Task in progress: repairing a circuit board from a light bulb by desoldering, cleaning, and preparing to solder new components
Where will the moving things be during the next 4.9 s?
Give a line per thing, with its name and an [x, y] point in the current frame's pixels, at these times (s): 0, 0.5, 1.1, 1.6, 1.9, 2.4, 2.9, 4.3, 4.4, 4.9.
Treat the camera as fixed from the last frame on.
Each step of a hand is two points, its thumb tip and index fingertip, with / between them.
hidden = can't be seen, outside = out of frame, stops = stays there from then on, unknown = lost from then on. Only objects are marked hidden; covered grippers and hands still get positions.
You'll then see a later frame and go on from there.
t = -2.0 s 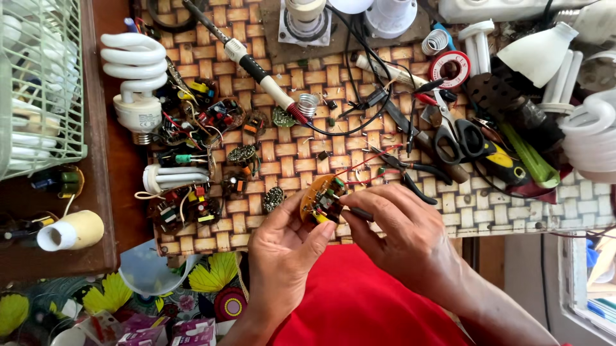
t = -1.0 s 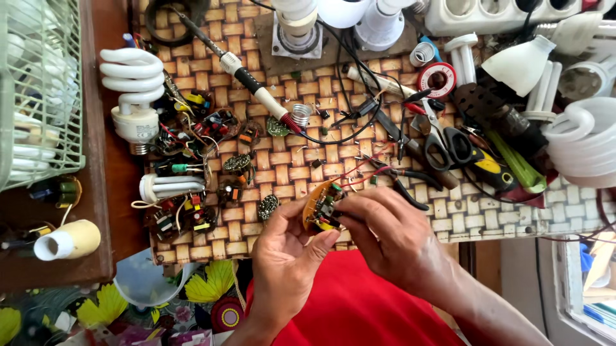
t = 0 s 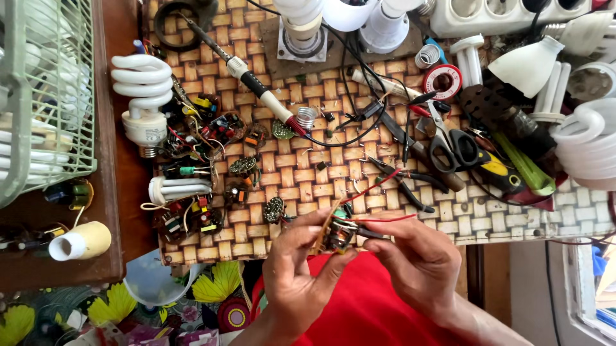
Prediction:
round green and orange circuit board with red wires: [333, 231] [344, 243] [347, 241] [342, 244] [346, 250] [347, 252] [342, 246] [345, 247] [344, 245] [352, 238]
small dark cylindrical capacitor: [370, 233] [377, 244] [378, 243] [374, 250] [378, 252] [378, 250] [375, 240] hidden hidden hidden
left hand: [347, 259]/[315, 233] [349, 271]/[327, 255] [339, 279]/[333, 256] [335, 283]/[325, 254] [341, 294]/[331, 263] [351, 300]/[332, 266] [354, 292]/[328, 258] [369, 287]/[322, 220] [373, 285]/[321, 218] [346, 262]/[328, 213]
right hand: [369, 243]/[370, 227] [374, 254]/[382, 235] [374, 253]/[382, 234] [372, 262]/[379, 245] [378, 262]/[382, 243] [376, 261]/[379, 243] [370, 245]/[369, 227] [382, 265]/[355, 224] [382, 253]/[349, 229] [390, 232]/[348, 219]

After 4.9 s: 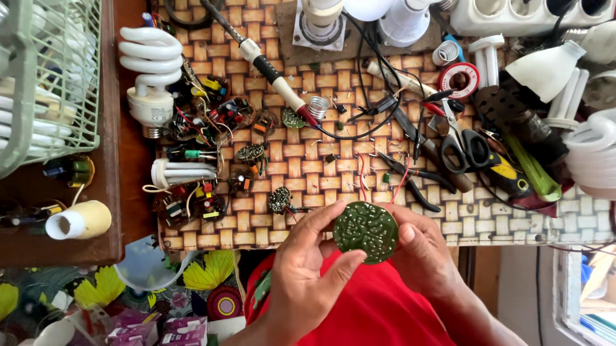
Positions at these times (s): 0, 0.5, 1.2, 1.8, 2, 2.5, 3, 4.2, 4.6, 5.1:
round green and orange circuit board with red wires: [365, 233] [354, 229] [332, 226] [324, 219] [329, 220] [317, 219] [304, 214] [308, 222] [308, 234] [307, 237]
black-handled needle-nose pliers: [409, 174] [409, 174] [409, 174] [409, 174] [409, 180] [387, 237] [360, 228] [360, 232] [367, 230] [359, 242]
left hand: [359, 256]/[342, 206] [350, 236]/[347, 200] [327, 230]/[333, 200] [322, 225]/[323, 190] [328, 228]/[326, 191] [319, 233]/[300, 196] [306, 226]/[285, 194] [308, 234]/[297, 201] [304, 239]/[307, 207] [302, 240]/[312, 208]
right hand: [405, 229]/[358, 213] [388, 213]/[354, 218] [362, 208]/[333, 220] [409, 196]/[428, 189] [411, 194]/[425, 190] [374, 247]/[391, 243] [346, 238]/[364, 232] [353, 240]/[377, 243] [362, 244]/[381, 243] [360, 254]/[376, 246]

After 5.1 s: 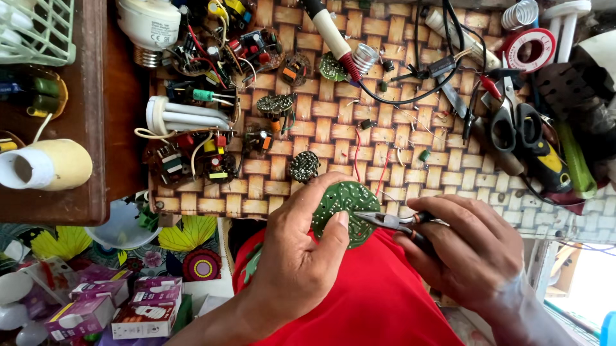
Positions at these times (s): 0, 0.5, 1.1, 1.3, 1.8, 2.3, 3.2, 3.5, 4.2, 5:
round green and orange circuit board with red wires: [346, 213] [343, 208] [372, 179] [378, 175] [397, 183] [392, 184] [449, 172] [434, 176] [403, 152] [412, 150]
black-handled needle-nose pliers: [406, 225] [427, 188] [444, 167] stops
knife with brown wooden handle: [476, 128] [476, 128] [476, 128] [485, 122] [521, 166] [506, 144] [437, 139] stops
lime green utility cutter: [575, 161] [575, 161] [575, 161] [575, 161] [575, 161] [575, 161] [575, 161] [567, 153] [506, 187] [450, 159]
black-handled scissors: [513, 113] [513, 113] [513, 113] [513, 113] [504, 172] [502, 165] [499, 152] stops
left hand: [341, 217]/[351, 180] [337, 207]/[344, 173] [367, 180]/[375, 140] [373, 177]/[383, 134] [395, 183]/[400, 149] [389, 183]/[399, 154] [449, 171]/[455, 139] [434, 174]/[438, 144] [397, 153]/[407, 125] [405, 152]/[413, 121]
right hand: [401, 238]/[418, 230] [414, 196]/[428, 198] [499, 143]/[521, 142] [492, 164]/[517, 141] [563, 194]/[587, 191] [481, 133]/[475, 120] [578, 168]/[598, 148] [568, 171]/[598, 149] [500, 213]/[514, 189] [457, 164]/[453, 150]

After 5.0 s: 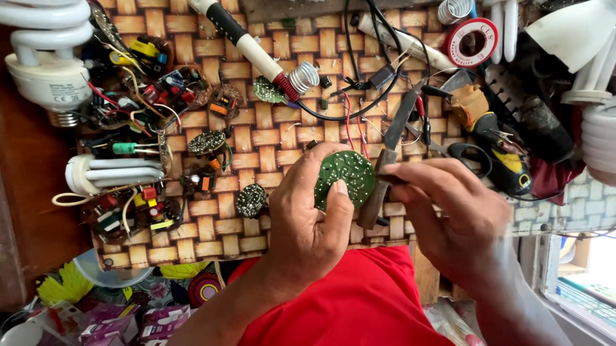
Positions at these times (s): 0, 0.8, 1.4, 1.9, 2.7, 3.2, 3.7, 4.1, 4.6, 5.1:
lime green utility cutter: [395, 179] [431, 181] [437, 180] [439, 185] [442, 179] [437, 190] [440, 191] [441, 191] [445, 190] [450, 194]
right hand: [402, 185]/[394, 171] [373, 175]/[375, 171] [377, 174]/[375, 171] [378, 174]/[381, 174] [371, 180]/[372, 171] [376, 181]/[374, 174] [377, 183]/[376, 177] [379, 185]/[377, 178] [373, 188]/[371, 181] [379, 192]/[373, 185]

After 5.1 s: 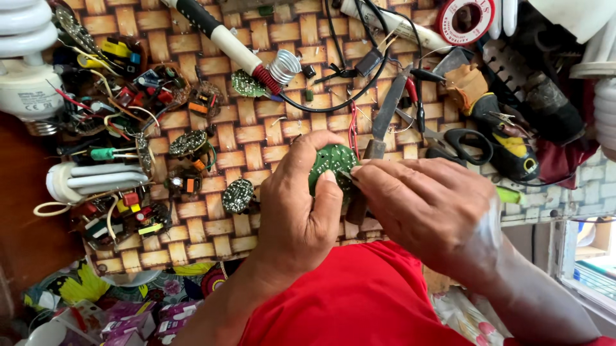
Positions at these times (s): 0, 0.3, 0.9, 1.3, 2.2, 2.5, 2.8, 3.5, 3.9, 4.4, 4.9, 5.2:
round green and orange circuit board with red wires: [335, 174] [334, 173] [333, 172] [335, 172] [326, 182] [324, 191] [324, 198] [332, 200] [333, 208] [331, 214] stops
knife with brown wooden handle: [376, 145] [376, 145] [376, 145] [376, 145] [376, 145] [375, 134] [413, 155] [522, 186] [511, 242] [431, 301] [428, 308] [429, 308]
lime green utility cutter: [438, 185] [435, 191] [438, 191] [439, 190] [484, 168] [472, 180] stops
left hand: [325, 175]/[337, 140] [325, 175]/[337, 139] [325, 173]/[334, 139] [327, 174]/[337, 138] [315, 178]/[333, 146] [313, 189]/[327, 152] [311, 201]/[318, 152] [319, 204]/[323, 157] [320, 212]/[327, 164] [319, 218]/[329, 171] stops
right hand: [365, 186]/[359, 179] [363, 176]/[363, 169] [364, 182]/[361, 170] [369, 176]/[363, 170] [423, 122]/[424, 107] [397, 150]/[369, 134] [419, 147]/[404, 129] [441, 202]/[457, 184] [471, 233]/[438, 193] [385, 269]/[369, 247] [380, 277]/[365, 247] [384, 278]/[367, 248]

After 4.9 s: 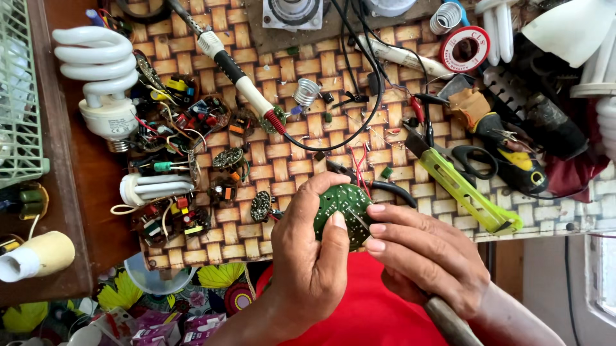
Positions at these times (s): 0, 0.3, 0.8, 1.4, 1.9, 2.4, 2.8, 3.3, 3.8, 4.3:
round green and orange circuit board with red wires: [344, 216] [345, 218] [345, 221] [342, 223] [342, 226] [339, 223] [339, 218] [339, 214] [339, 197] [343, 195]
knife with brown wooden handle: [427, 298] [428, 298] [433, 299] [441, 294] [441, 293] [497, 207] [487, 181] [469, 258] [540, 114] [470, 81]
lime green utility cutter: [464, 186] [464, 186] [464, 186] [464, 186] [464, 186] [464, 186] [464, 186] [464, 186] [464, 186] [432, 180]
left hand: [333, 216]/[342, 180] [334, 219]/[343, 182] [336, 223]/[342, 185] [332, 226]/[339, 187] [331, 226]/[342, 191] [331, 230]/[324, 178] [335, 233]/[321, 181] [345, 232]/[319, 186] [340, 210]/[325, 166] [346, 207]/[328, 167]
right hand: [385, 270]/[372, 244] [389, 272]/[374, 246] [391, 267]/[376, 246] [397, 270]/[378, 246] [393, 265]/[376, 244] [452, 190]/[421, 188] [423, 179]/[418, 174] [403, 230]/[390, 223] [461, 132]/[469, 119] [414, 171]/[431, 155]

